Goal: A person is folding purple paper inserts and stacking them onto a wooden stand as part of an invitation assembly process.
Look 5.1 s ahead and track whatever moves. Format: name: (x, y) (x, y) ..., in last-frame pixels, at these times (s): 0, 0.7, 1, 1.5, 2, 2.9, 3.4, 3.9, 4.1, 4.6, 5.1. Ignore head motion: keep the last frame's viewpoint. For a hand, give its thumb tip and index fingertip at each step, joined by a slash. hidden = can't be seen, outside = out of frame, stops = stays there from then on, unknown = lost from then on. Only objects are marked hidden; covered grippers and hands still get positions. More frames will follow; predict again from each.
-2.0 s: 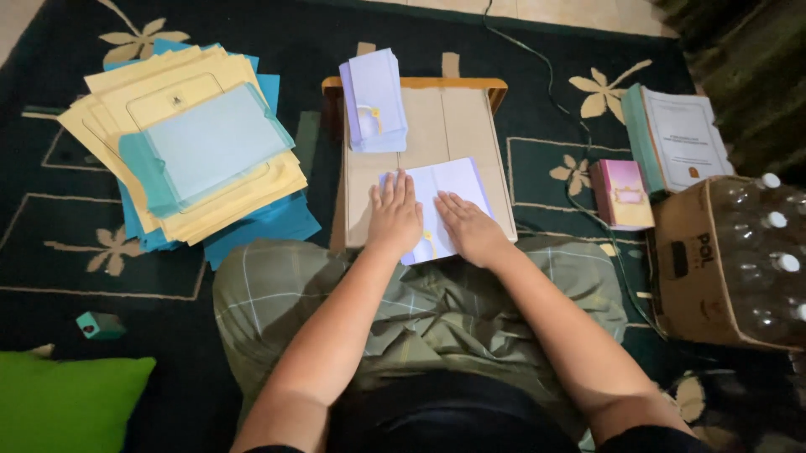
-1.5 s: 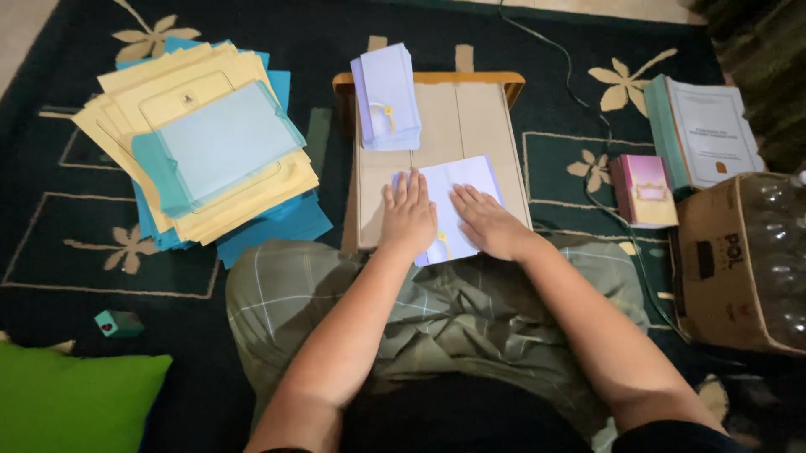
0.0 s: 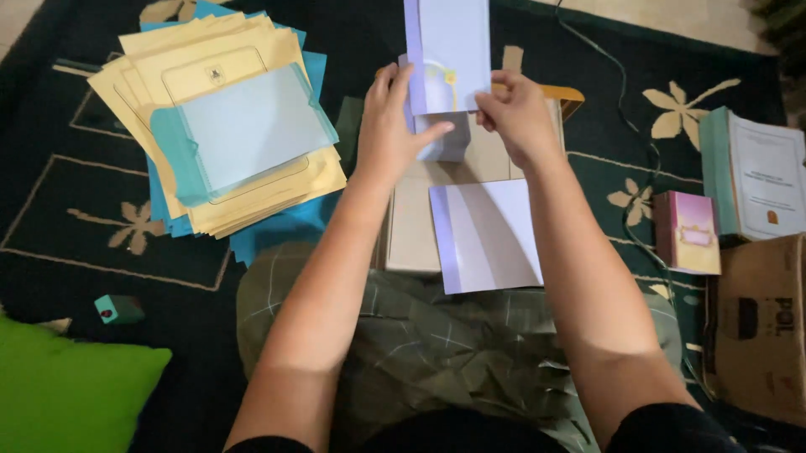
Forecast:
purple paper insert: (448, 53) (437, 95) (437, 95) (431, 90) stops
purple paper insert: (491, 235) (491, 235) (491, 235) (493, 232) (503, 235) (476, 239) (459, 237) (464, 238) (466, 235) (465, 232) (485, 83)
left hand: (449, 126)/(411, 66) (429, 147)/(408, 102) (426, 146)/(417, 109) (510, 262)/(510, 221) (527, 293)/(512, 240) (476, 235)/(480, 197) (478, 234)/(472, 202) (491, 250)/(481, 214) (509, 304)/(508, 240) (500, 274)/(511, 256) (489, 165)/(466, 104)
right hand: (477, 92)/(482, 78) (449, 150)/(464, 114) (452, 149)/(462, 117) (548, 252)/(560, 240) (552, 255)/(561, 242) (511, 272)/(505, 265) (492, 216)/(484, 187) (522, 272)/(509, 241) (536, 257)/(518, 234) (559, 236)/(522, 243) (516, 127)/(529, 98)

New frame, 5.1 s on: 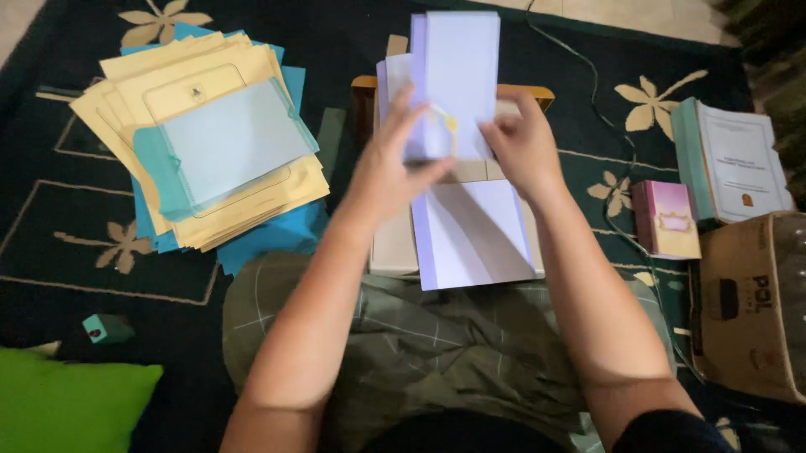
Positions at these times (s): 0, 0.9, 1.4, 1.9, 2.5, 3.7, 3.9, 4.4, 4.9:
purple paper insert: (453, 86) (411, 101) stops
purple paper insert: (474, 234) (474, 234) (474, 234) (486, 236) (479, 238) (445, 240) (443, 238) (447, 237) (449, 235)
left hand: (457, 162)/(431, 105) (403, 149)/(388, 116) (419, 149)/(409, 114) (494, 240)/(482, 210) (464, 207)/(461, 203) (449, 222)/(439, 193) (449, 223)/(437, 193) (447, 220)/(437, 190) (440, 229)/(432, 188)
right hand: (483, 125)/(494, 97) (420, 146)/(433, 114) (481, 180)/(490, 159) (513, 250)/(532, 230) (480, 290)/(488, 242) (488, 268)/(472, 236) (477, 233)/(462, 204) (493, 282)/(475, 247) (481, 233)/(486, 214)

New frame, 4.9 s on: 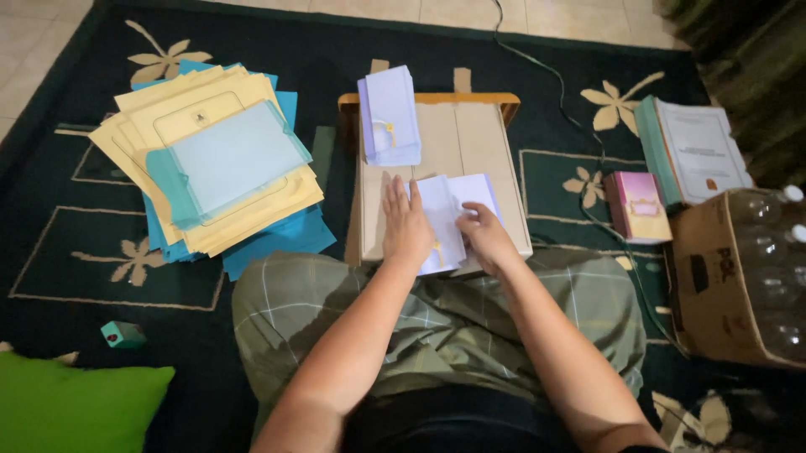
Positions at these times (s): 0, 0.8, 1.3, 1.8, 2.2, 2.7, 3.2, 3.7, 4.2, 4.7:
purple paper insert: (429, 225) (388, 90) (386, 107) stops
purple paper insert: (474, 199) (474, 199) (474, 199) (474, 199) (474, 199) (455, 222) (449, 219) (425, 226) stops
left hand: (420, 219)/(411, 183) (385, 129)/(361, 100) (383, 150)/(367, 118) (384, 151)/(372, 122) (395, 156)/(372, 114) (466, 232)/(465, 206) (455, 206)/(455, 201) (429, 216)/(426, 192) (427, 216)/(422, 190) (428, 215)/(417, 189)
right hand: (456, 221)/(462, 205) (411, 98)/(410, 81) (391, 139)/(405, 110) (397, 153)/(407, 130) (446, 176)/(456, 151) (487, 233)/(508, 215) (491, 224)/(464, 215) (463, 242)/(453, 229) (449, 213)/(440, 189) (433, 212)/(436, 184)

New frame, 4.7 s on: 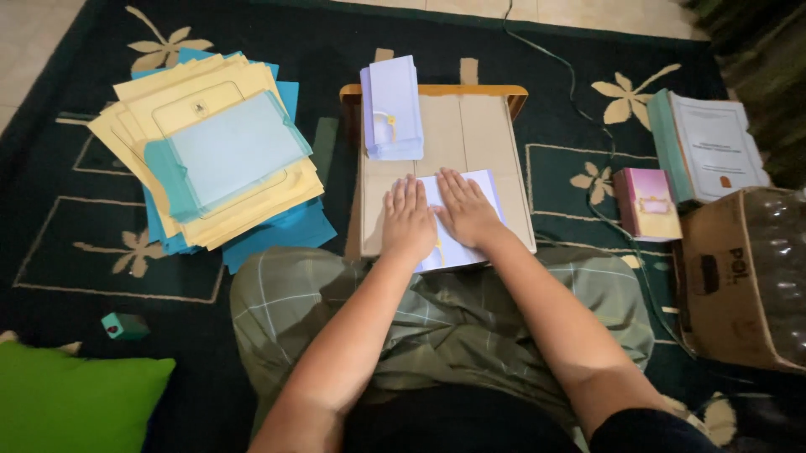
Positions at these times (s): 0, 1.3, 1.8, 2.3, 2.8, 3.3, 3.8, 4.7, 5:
purple paper insert: (422, 224) (421, 224) (430, 225) (423, 223) (421, 226) (428, 196) (394, 90) (395, 101) (395, 102)
left hand: (430, 210)/(419, 184) (426, 209)/(416, 175) (436, 197)/(409, 173) (432, 205)/(403, 179) (420, 189)/(397, 171) (354, 145)/(358, 135) (381, 134)/(362, 95) (386, 145)/(375, 119) (388, 143)/(375, 118)
right hand: (435, 207)/(439, 178) (455, 207)/(461, 201) (441, 219)/(445, 211) (435, 235)/(438, 219) (430, 242)/(433, 214) (450, 200)/(448, 194) (417, 101)/(411, 93) (416, 142)/(415, 119) (416, 152)/(421, 112)

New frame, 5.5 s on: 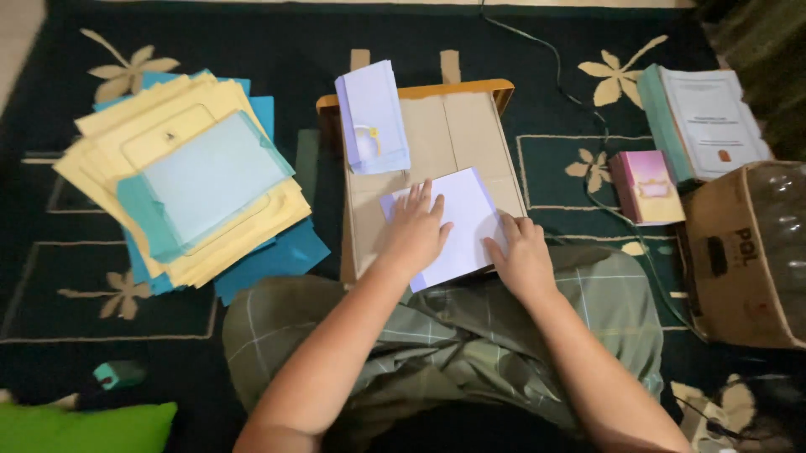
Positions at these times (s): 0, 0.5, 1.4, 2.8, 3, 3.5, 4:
purple paper insert: (447, 228) (462, 237) (451, 239) (410, 252) (410, 253) (408, 252) (430, 256)
left hand: (450, 226)/(442, 199) (454, 241)/(447, 212) (451, 242)/(444, 212) (418, 231)/(408, 202) stops
right hand: (490, 242)/(505, 219) (488, 245)/(506, 220) (476, 248)/(479, 222) (424, 226)/(422, 194) (436, 256)/(435, 223) (416, 226)/(418, 195) (456, 296)/(454, 259)

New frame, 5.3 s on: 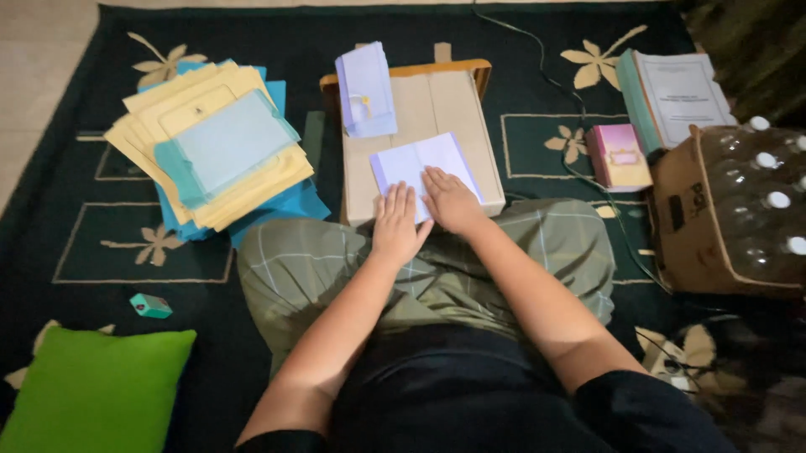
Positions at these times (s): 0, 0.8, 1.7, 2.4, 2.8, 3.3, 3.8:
purple paper insert: (402, 186) (404, 186) (358, 79) stops
purple paper insert: (443, 161) (443, 161) (443, 161) (424, 181) (426, 182) (406, 187) (408, 189)
left hand: (432, 223)/(411, 190) (432, 220)/(416, 187) (370, 124)/(350, 100) (438, 213)/(425, 177) (437, 197)/(426, 176) (400, 182)/(386, 149) (403, 186)/(395, 164)
right hand: (424, 197)/(423, 175) (434, 199)/(434, 180) (377, 106)/(389, 88) (447, 188)/(468, 165) (458, 163)/(462, 153) (424, 200)/(416, 193) (416, 170)/(408, 149)

